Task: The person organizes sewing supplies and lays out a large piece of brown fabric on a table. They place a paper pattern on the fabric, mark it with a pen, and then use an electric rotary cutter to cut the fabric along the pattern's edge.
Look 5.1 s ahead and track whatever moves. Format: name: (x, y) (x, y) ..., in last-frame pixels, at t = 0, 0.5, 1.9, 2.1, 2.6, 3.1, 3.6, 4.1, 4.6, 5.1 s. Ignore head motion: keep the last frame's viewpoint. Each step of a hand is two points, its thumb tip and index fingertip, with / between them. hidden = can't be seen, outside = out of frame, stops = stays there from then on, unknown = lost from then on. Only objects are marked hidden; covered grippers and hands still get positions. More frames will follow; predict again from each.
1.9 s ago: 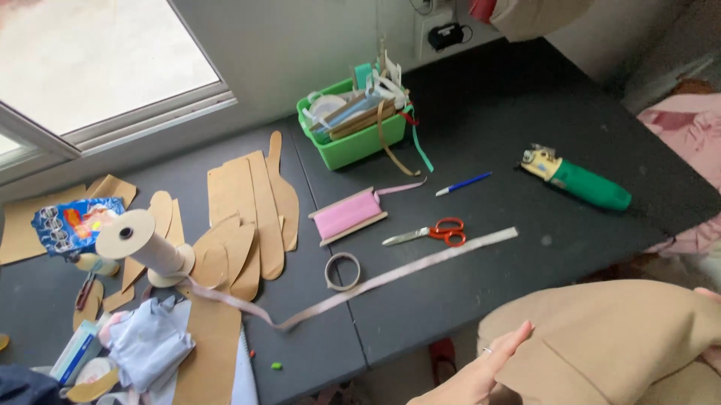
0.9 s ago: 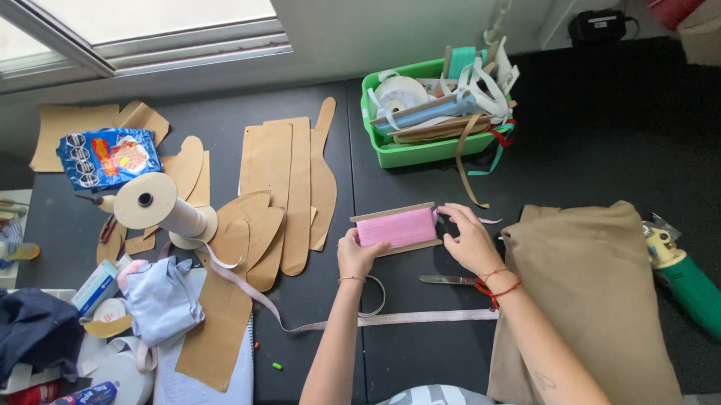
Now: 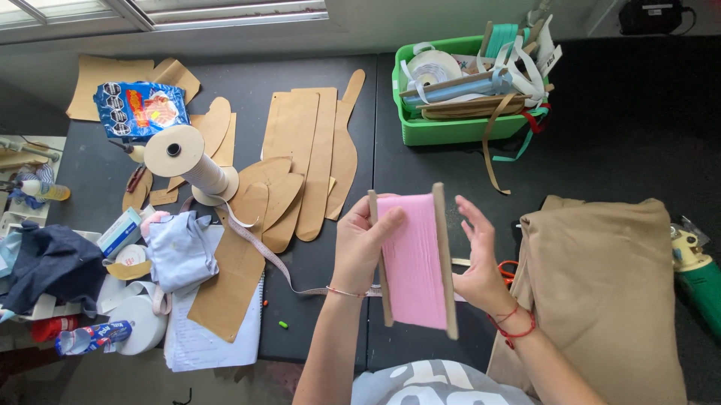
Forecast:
card of pink ribbon: (412, 261) (399, 234) (420, 70) (198, 48) stops
green plastic basket of ribbons: (467, 96) (467, 96) (467, 96) (467, 96) (467, 96) (467, 96) (467, 96) (447, 102) (275, 78) (236, 69)
loose tan and teal ribbon ends: (505, 144) (505, 144) (505, 144) (505, 144) (496, 145) (527, 128) (235, 54) stops
left hand: (400, 209)/(394, 199) (370, 212)/(369, 203) (489, 39)/(509, 22) (506, 67)/(510, 46) (471, 136)/(463, 130) (512, 78)/(519, 83) (410, 110)/(390, 99) (386, 120)/(366, 104) (244, 116)/(216, 104) (344, 231)/(347, 219)
right hand: (425, 268)/(465, 208) (424, 323)/(415, 332) (553, 170)/(559, 151) (548, 146)/(586, 119) (484, 140)/(511, 126) (534, 119)/(538, 110) (574, 64)/(581, 52) (497, 120)/(501, 110) (302, 94)/(323, 62) (356, 144)/(352, 131)

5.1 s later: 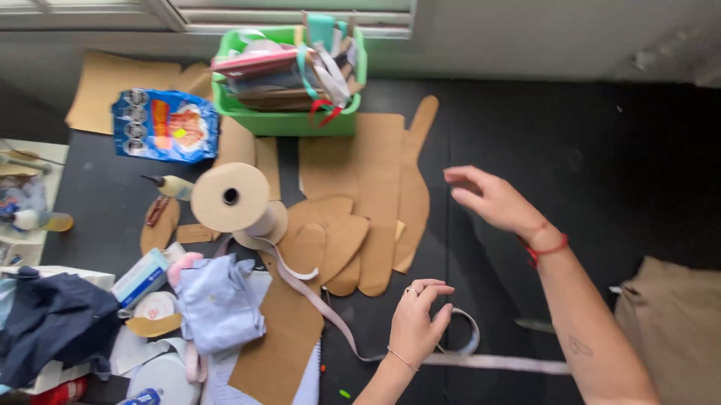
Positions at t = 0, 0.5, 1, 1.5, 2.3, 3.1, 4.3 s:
large brown fabric: (676, 332) (676, 332) (676, 332) (676, 332) outside (609, 361) (655, 379)
thin roll of tape: (456, 333) (383, 287) stops
red-handled scissors: (539, 326) (547, 321) (415, 282) (407, 286) stops
pale pink measuring tape: (451, 360) (451, 360) (397, 360) (251, 338) (245, 279) stops
blue pen: hidden hidden hidden hidden hidden (655, 337) (451, 353)
left hand: (446, 306)/(450, 291) (399, 312)/(401, 295) (468, 378)/(456, 380) (224, 375)/(206, 381) outside/(666, 395) (583, 383)/(540, 340) outside
right hand: (457, 197)/(447, 178) (585, 345)/(580, 339) (434, 291)/(426, 294) (574, 363)/(566, 344) outside (691, 359)/(686, 343) outside

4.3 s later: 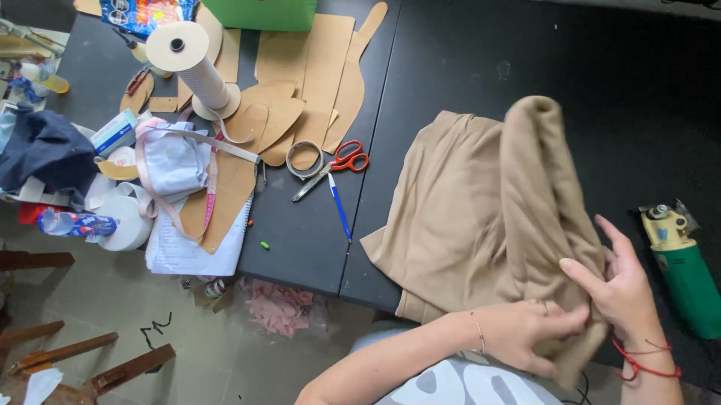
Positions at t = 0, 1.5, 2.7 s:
large brown fabric: (496, 225) (547, 221) (558, 227)
left hand: (542, 372)/(572, 317) (474, 258)/(479, 205) (381, 215)/(382, 208)
right hand: (577, 261)/(596, 221) (658, 255)/(678, 247) outside

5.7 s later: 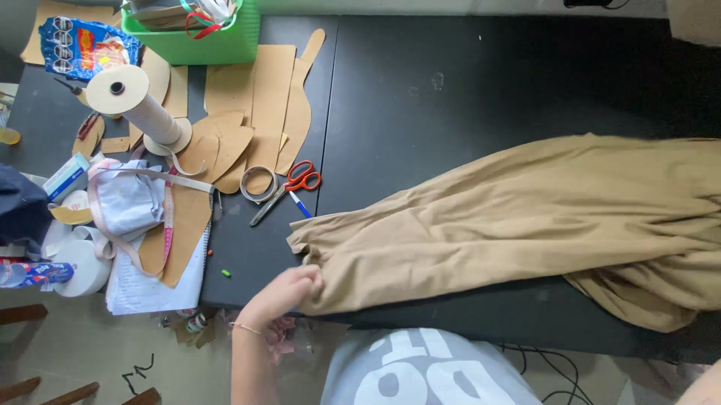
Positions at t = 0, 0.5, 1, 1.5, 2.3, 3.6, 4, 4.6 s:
large brown fabric: (541, 225) (503, 236) (477, 232) (473, 234) (495, 244) (520, 165) (619, 110) (465, 173)
left hand: (303, 289)/(307, 295) (329, 244)/(314, 234) (321, 241)/(308, 240) (334, 306)/(337, 287) (307, 243)/(302, 240) (299, 218)/(309, 219) (299, 82)/(292, 83) (306, 258)/(305, 261)

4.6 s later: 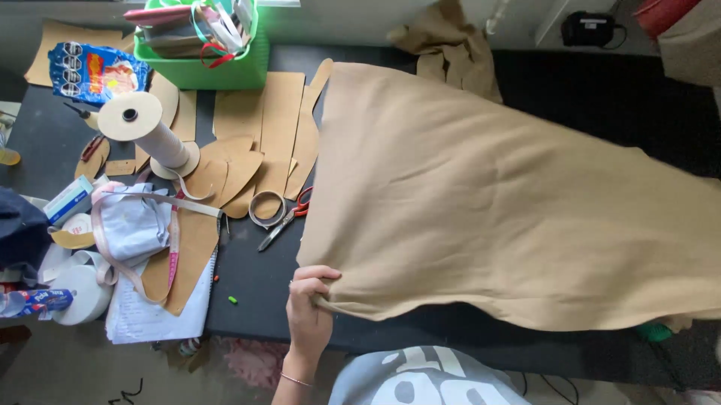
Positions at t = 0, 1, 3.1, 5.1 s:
large brown fabric: (484, 208) (464, 232) (493, 209) (488, 220)
left hand: (325, 290)/(324, 294) (317, 334)/(328, 338) (510, 307)/(533, 299) (348, 318)/(329, 330)

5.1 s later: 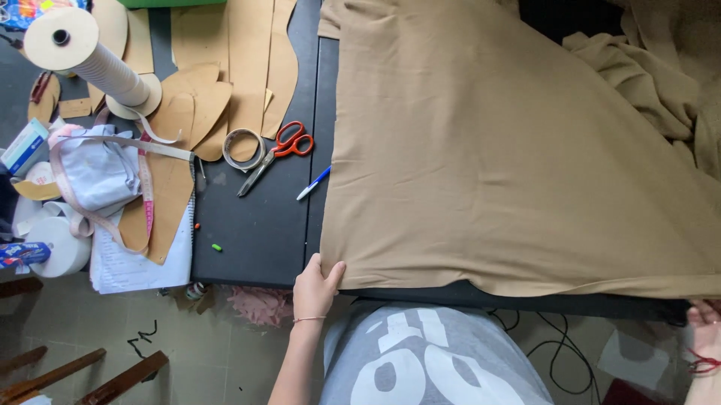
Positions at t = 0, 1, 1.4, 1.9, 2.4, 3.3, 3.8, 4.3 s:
large brown fabric: (496, 158) (497, 167) (517, 158) stops
blue pen: (314, 183) (314, 183) (306, 171) (296, 182) (296, 182) hidden hidden hidden
left hand: (342, 265)/(322, 277) (332, 283)/(316, 290) (294, 194)/(281, 201) (435, 233)/(427, 198) (450, 218)/(462, 190) (445, 290)/(453, 259) outside outside
right hand: (704, 304)/(705, 293) (586, 318)/(572, 305) (456, 237)/(451, 219) (473, 252)/(466, 229) (533, 260)/(569, 236) (500, 384)/(522, 370) outside outside

